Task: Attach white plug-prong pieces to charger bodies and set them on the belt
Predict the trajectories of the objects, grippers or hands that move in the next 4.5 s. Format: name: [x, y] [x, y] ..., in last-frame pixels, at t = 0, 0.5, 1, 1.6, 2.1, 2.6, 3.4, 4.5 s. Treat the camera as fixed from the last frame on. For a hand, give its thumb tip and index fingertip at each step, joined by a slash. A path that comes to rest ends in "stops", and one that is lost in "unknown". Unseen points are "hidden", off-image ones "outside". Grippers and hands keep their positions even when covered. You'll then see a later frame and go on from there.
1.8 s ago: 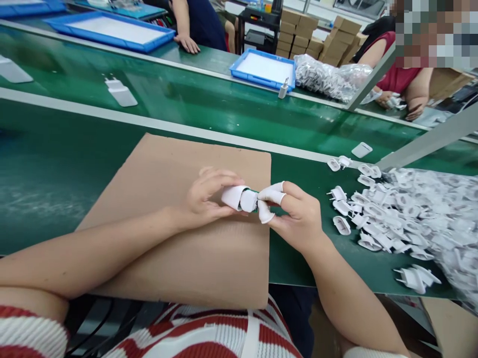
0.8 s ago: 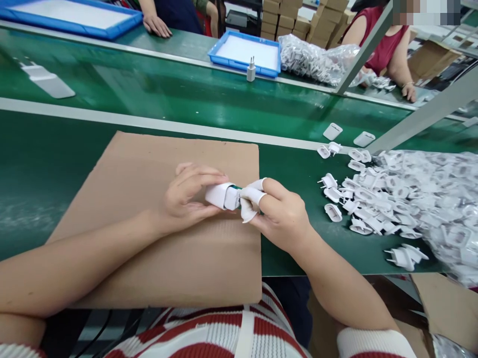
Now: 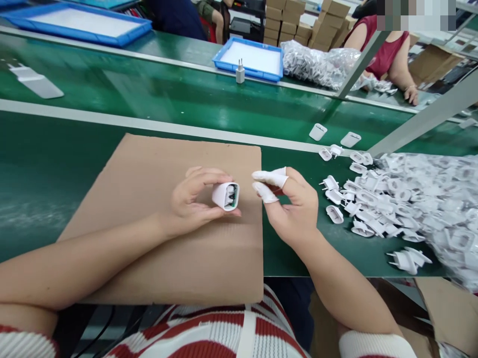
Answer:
white charger body: [226, 196] [226, 199] [199, 181] [187, 180] [188, 180] [186, 180] [176, 181] [135, 96]
white plug-prong piece: [325, 153] [325, 153] [322, 155] [223, 166] [237, 176] [192, 173] [192, 176] [135, 88]
white plug-prong piece: [335, 214] [335, 214] [335, 214] [335, 214] [335, 214] [335, 214] [335, 214] [320, 203]
left hand: [240, 210]/[231, 183] [242, 212]/[236, 184] [230, 187]/[233, 176] [229, 187]/[230, 175] [228, 188]/[229, 178] [229, 187]/[227, 181] [228, 188]/[225, 185] [172, 110]/[158, 101]
right hand: [259, 185]/[251, 176] [224, 206]/[225, 196] [326, 160]/[326, 156] [234, 159]/[239, 159] [243, 176]/[242, 166] [227, 173]/[225, 168] [232, 176]/[230, 182] [321, 201]/[319, 193]

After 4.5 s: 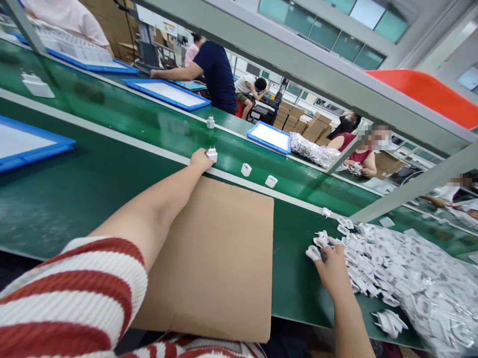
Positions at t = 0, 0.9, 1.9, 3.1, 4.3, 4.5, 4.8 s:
white charger body: [211, 156] [161, 146] stops
white charger body: [246, 170] [258, 211] [248, 218] [256, 214] [235, 171] stops
white charger body: [271, 181] [271, 181] [271, 181] [271, 181] [266, 210] [271, 226] [264, 222]
white plug-prong piece: [212, 151] [159, 141] stops
white plug-prong piece: [315, 253] [281, 216] [261, 218] [258, 210] [237, 167] stops
white plug-prong piece: [322, 239] [322, 239] [322, 239] [322, 239] [290, 224] [285, 223] [270, 223]
left hand: [217, 161]/[209, 153] [261, 216]/[257, 209] [259, 233]/[260, 223] [261, 218]/[257, 213] [263, 212]/[261, 204] [273, 241]/[272, 227] [268, 234]/[266, 229]
right hand: [315, 251]/[314, 244] [277, 212]/[275, 212] [268, 225]/[268, 217] [278, 228]/[287, 205] [287, 226]/[287, 218] [285, 222]/[284, 219] [277, 226]/[271, 223]

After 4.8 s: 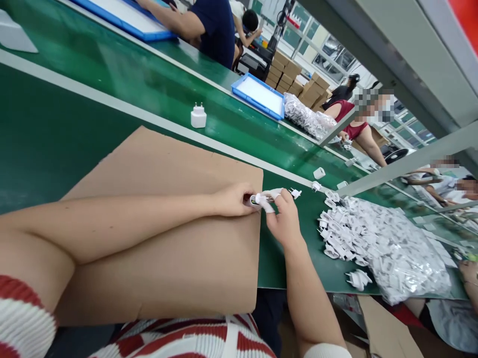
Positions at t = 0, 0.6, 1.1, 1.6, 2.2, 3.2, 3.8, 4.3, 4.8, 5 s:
white charger body: [254, 200] [249, 198] [248, 197] [255, 201] [232, 129] [184, 110] stops
white charger body: [319, 173] [319, 173] [319, 173] [319, 173] [319, 173] [272, 203] [256, 197] [252, 197] [260, 202] [273, 196]
white plug-prong piece: [261, 199] [252, 196] [250, 194] [259, 198] [232, 125] [182, 101] stops
white plug-prong piece: [296, 193] [296, 193] [296, 193] [296, 193] [293, 189] [283, 194] [261, 194] [255, 194] [266, 192] [271, 191]
left hand: [257, 209]/[255, 203] [257, 208]/[251, 205] [256, 208]/[250, 205] [260, 210]/[253, 206] [246, 132]/[235, 122] [260, 207]/[256, 201] [261, 206]/[252, 203] [260, 207]/[252, 203] [260, 207]/[249, 203] [261, 197]/[253, 191]
right hand: [268, 202]/[261, 198] [267, 201]/[258, 200] [266, 201]/[256, 200] [264, 196]/[261, 184] [287, 190]/[290, 183] [273, 190]/[274, 185] [264, 194]/[258, 190] [263, 196]/[258, 193] unknown

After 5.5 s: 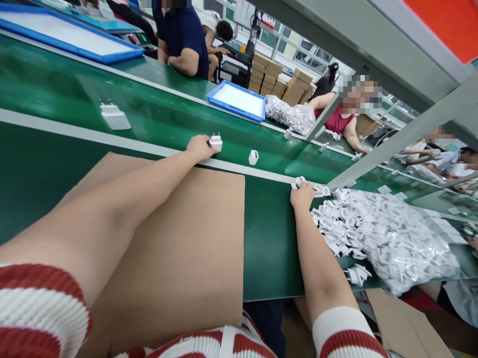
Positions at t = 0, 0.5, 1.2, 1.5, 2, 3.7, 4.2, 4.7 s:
white charger body: [215, 144] [89, 126] stops
white charger body: [253, 157] [248, 157] [241, 212] [233, 209] [230, 211] [250, 219] [255, 222] [237, 157]
white plug-prong piece: [216, 138] [174, 136] stops
white plug-prong piece: [298, 182] [284, 190] [263, 203] [241, 205] [237, 207] [252, 213] [257, 216] [241, 153]
white plug-prong piece: hidden [314, 187] [314, 187] [314, 187] [314, 187] [303, 204] [269, 206] [273, 203]
left hand: [218, 152]/[210, 145] [251, 161]/[248, 153] [247, 216]/[244, 210] [247, 214]/[242, 211] [247, 214]/[244, 210] [246, 216]/[245, 208] [241, 215]/[238, 204] [229, 156]/[221, 153]
right hand: [296, 188]/[300, 181] [280, 189]/[286, 183] [259, 197]/[259, 195] [250, 201]/[250, 200] [251, 205]/[244, 205] [298, 204]/[301, 200] [265, 211]/[268, 202] [274, 205]/[270, 205]

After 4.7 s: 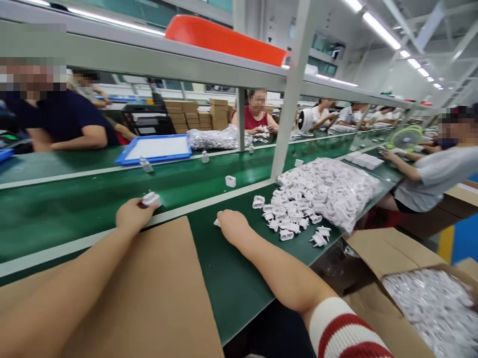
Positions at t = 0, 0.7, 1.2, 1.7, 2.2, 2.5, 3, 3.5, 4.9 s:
white charger body: [152, 202] [21, 236] stops
white charger body: [231, 181] [215, 185] [165, 242] [141, 252] [131, 256] [121, 262] [161, 228] [148, 196] hidden
white charger body: [299, 163] [299, 163] [299, 163] [299, 163] [299, 163] [299, 163] [299, 163] [299, 163] [149, 259]
white plug-prong piece: [150, 197] [8, 231] stops
white plug-prong piece: [218, 222] [219, 206] [188, 218] [142, 247] [135, 251] [129, 256] [170, 218] [145, 191] hidden
white plug-prong piece: [258, 202] [258, 202] [258, 202] [258, 202] [258, 202] [258, 202] [258, 202] [244, 206] [197, 224]
left hand: [157, 203]/[147, 205] [221, 188]/[220, 181] [200, 237]/[197, 231] [201, 241]/[193, 243] [201, 242]/[195, 240] [201, 242]/[195, 241] [193, 221]/[187, 217] [160, 197]/[133, 195] [183, 256]/[180, 243]
right hand: [223, 222]/[221, 223] [227, 208]/[222, 206] [207, 213]/[204, 210] [205, 232]/[192, 234] [205, 229]/[196, 234] [208, 231]/[200, 237] [221, 217]/[221, 199] [244, 209]/[246, 201] [200, 225]/[203, 214]

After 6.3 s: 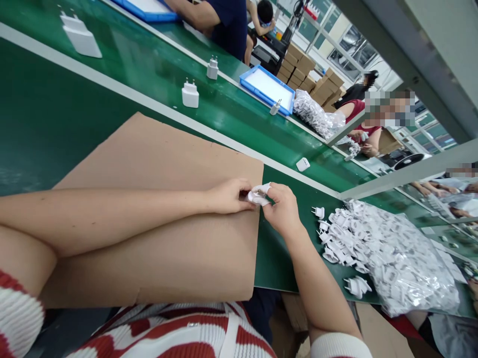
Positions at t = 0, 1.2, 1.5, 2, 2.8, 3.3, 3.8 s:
white charger body: [252, 198] [273, 159] [260, 127] [214, 115] stops
white charger body: [302, 164] [302, 164] [302, 164] [287, 148] [256, 200] [250, 198] [245, 197]
white plug-prong piece: [255, 195] [275, 152] [262, 121] [215, 105] stops
white plug-prong piece: hidden [280, 212] [286, 194] [281, 194] [265, 194] [262, 196] [252, 194]
left hand: [258, 207]/[252, 200] [256, 159]/[254, 150] [248, 135]/[243, 118] [275, 152]/[279, 148] [257, 207]/[251, 200] stops
right hand: [263, 199]/[254, 196] [282, 215]/[283, 201] [289, 197]/[282, 188] [284, 196]/[277, 189] [264, 192]/[267, 183] [262, 195]/[262, 190] [258, 193]/[253, 187]

